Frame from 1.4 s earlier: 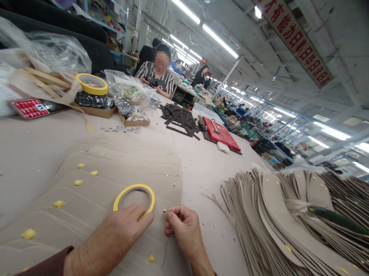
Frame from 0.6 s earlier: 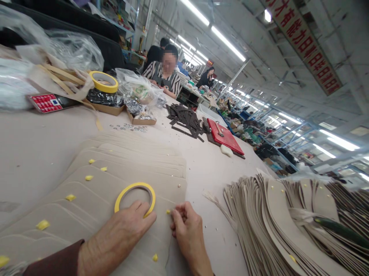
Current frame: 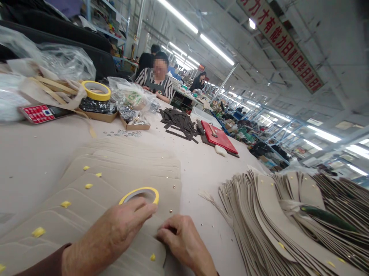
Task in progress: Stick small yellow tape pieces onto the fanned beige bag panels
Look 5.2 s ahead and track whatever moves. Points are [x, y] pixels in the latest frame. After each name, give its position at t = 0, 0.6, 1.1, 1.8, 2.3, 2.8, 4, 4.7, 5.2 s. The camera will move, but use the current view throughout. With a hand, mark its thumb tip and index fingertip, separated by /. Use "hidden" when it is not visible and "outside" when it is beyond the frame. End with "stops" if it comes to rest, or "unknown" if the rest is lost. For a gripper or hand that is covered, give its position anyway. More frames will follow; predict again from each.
yellow tape roll: [139, 202] [143, 208] [149, 202] [143, 200] [141, 199] [148, 201] [145, 199] [139, 202] [139, 201]
left hand: [142, 212]/[155, 213] [148, 222]/[158, 226] [156, 217]/[160, 228] [146, 215]/[151, 221] [143, 215]/[153, 221] [157, 215]/[169, 210] [151, 212]/[156, 222] [139, 219]/[148, 227] [139, 217]/[150, 224]
right hand: [163, 230]/[157, 238] [170, 222]/[160, 231] [174, 208]/[173, 212] [173, 210]/[170, 208] [173, 212]/[168, 216] [172, 220]/[166, 217] [177, 201]/[175, 207] [171, 209]/[168, 210] [171, 209]/[167, 214]

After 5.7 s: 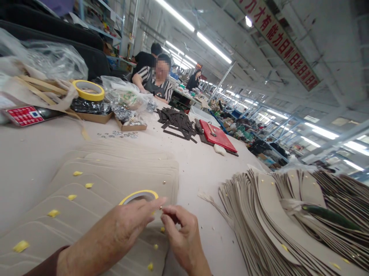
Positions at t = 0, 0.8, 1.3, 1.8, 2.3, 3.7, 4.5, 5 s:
yellow tape roll: [138, 204] [134, 202] [133, 195] [132, 196] [131, 196] [135, 196] [131, 195] [128, 196]
left hand: [148, 214]/[164, 201] [140, 221]/[150, 228] [136, 212]/[143, 217] [136, 213]/[144, 217] [130, 213]/[144, 217] [141, 213]/[147, 223] [135, 211]/[142, 216] [133, 210]/[141, 215]
right hand: [166, 218]/[159, 218] [160, 219]/[155, 223] [163, 208]/[163, 213] [163, 206]/[158, 213] [164, 208]/[158, 211] [157, 210]/[155, 214] [163, 193]/[160, 197] [166, 195]/[160, 196]

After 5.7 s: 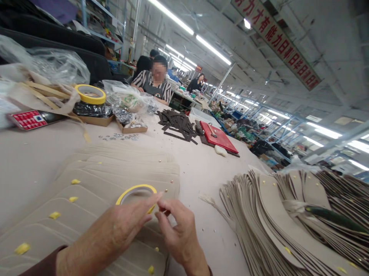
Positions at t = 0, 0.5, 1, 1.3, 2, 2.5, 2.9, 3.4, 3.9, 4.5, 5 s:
yellow tape roll: [136, 199] [135, 202] [133, 189] [131, 190] [132, 196] [132, 196] [140, 199] [143, 197] [135, 198] [138, 198] [135, 194]
left hand: [146, 214]/[160, 200] [144, 214]/[149, 222] [140, 203]/[146, 208] [138, 204]/[144, 209] [131, 214]/[142, 219] [136, 212]/[142, 219] [147, 208]/[161, 200] [152, 213]/[161, 214] [146, 207]/[149, 216] [149, 205]/[152, 215] [139, 207]/[144, 215]
right hand: [161, 215]/[155, 211] [161, 218]/[152, 221] [171, 200]/[169, 204] [168, 200]/[168, 206] [165, 219]/[159, 223] [166, 221]/[161, 226] [163, 222]/[161, 232] [162, 214]/[155, 220] [163, 209]/[154, 214] [159, 206]/[156, 210] [167, 198]/[166, 205]

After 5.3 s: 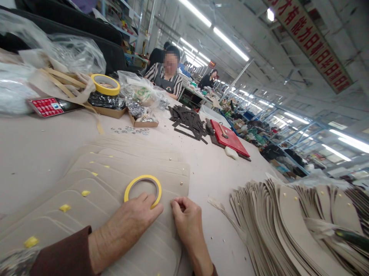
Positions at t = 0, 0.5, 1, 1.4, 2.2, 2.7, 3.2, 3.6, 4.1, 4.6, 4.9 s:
yellow tape roll: [143, 192] [141, 193] [151, 196] [154, 201] [158, 199] [152, 190] [151, 191] [151, 192] [157, 195] [160, 198] [156, 197]
left hand: [145, 209]/[153, 216] [143, 207]/[153, 214] [155, 208]/[168, 209] [161, 218]/[175, 211] [166, 218]/[169, 229] [155, 209]/[159, 213] [154, 210]/[161, 218] [153, 211]/[162, 216] [165, 209]/[174, 210] [166, 217]/[179, 218] [162, 214]/[166, 224]
right hand: [175, 201]/[171, 207] [180, 207]/[175, 208] [173, 222]/[167, 225] [174, 220]/[165, 221] [181, 213]/[179, 216] [181, 212]/[180, 217] [180, 214]/[174, 216] [182, 220]/[177, 222] [177, 222]/[176, 240] [180, 220]/[172, 223] [177, 219]/[171, 221]

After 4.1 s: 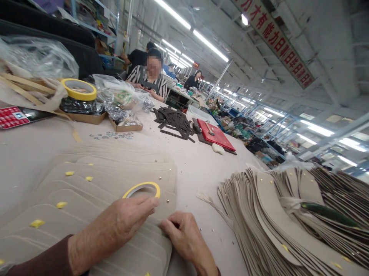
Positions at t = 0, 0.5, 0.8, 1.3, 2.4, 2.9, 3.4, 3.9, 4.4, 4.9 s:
yellow tape roll: [141, 196] [144, 199] [140, 199] [131, 192] [127, 192] [130, 193] [134, 195] [139, 196] [142, 194] [128, 186]
left hand: [149, 209]/[159, 208] [151, 216]/[164, 215] [147, 214]/[153, 224] [133, 207]/[142, 212] [130, 209]/[144, 212] [139, 205]/[153, 192] unknown
right hand: [165, 221]/[165, 237] [165, 217]/[157, 221] [163, 216]/[157, 219] [171, 203]/[170, 208] [166, 213]/[160, 213] [163, 209]/[157, 206] [158, 210]/[149, 215] [160, 203]/[159, 207] [167, 190]/[166, 195] [161, 192]/[161, 196]

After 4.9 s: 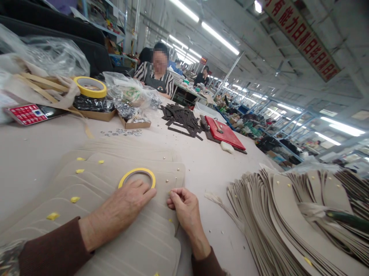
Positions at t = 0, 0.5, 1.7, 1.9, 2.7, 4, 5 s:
yellow tape roll: [137, 183] [126, 190] [128, 189] [132, 196] hidden [133, 191] [140, 192]
left hand: [140, 198]/[148, 203] [128, 207]/[140, 212] [130, 207]/[140, 213] [144, 211]/[160, 199] unknown
right hand: [170, 191]/[170, 194] [164, 209]/[163, 213] [166, 209]/[162, 214] [165, 215]/[159, 220] [166, 211]/[156, 215] [170, 194]/[165, 198] [162, 207]/[154, 210]

